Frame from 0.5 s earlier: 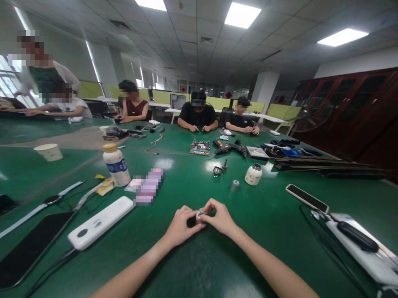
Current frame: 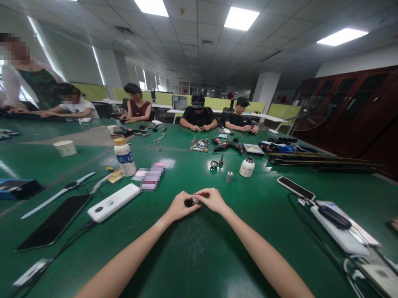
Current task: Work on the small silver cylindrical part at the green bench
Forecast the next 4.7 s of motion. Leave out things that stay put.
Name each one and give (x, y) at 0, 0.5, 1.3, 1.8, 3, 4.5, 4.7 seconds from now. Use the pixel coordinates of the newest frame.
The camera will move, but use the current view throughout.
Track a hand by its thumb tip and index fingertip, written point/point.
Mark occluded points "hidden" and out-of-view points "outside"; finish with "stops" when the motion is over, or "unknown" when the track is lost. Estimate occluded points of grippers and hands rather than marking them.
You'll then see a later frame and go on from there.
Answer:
left hand: (200, 206)/(198, 203) (199, 206)/(199, 203) (198, 206)/(198, 204) (198, 207)/(198, 204) (199, 206)/(196, 199) (197, 202)/(196, 193) unknown
right hand: (194, 197)/(192, 197) (193, 197)/(196, 198) (193, 197)/(196, 199) (193, 198)/(196, 198) (206, 200)/(205, 198) unknown

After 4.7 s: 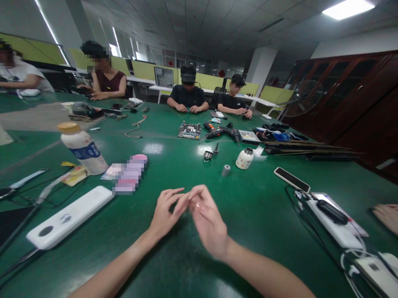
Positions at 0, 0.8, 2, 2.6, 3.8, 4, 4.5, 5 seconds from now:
right hand: (189, 206)/(175, 204) (186, 211)/(187, 201) stops

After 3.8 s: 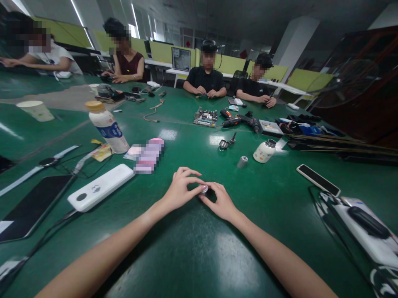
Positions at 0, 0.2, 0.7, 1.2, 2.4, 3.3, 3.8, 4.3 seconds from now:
left hand: (205, 187)/(206, 186) (198, 179)/(199, 177) (201, 183)/(202, 180) (204, 189)/(208, 175) (202, 188)/(210, 176) (192, 177)/(194, 167) (203, 187)/(208, 175) (199, 179)/(200, 170)

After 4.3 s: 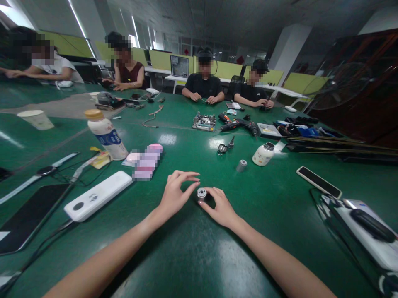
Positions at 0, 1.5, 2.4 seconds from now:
left hand: (197, 184)/(199, 176) (193, 181)/(193, 174) (201, 194)/(207, 181)

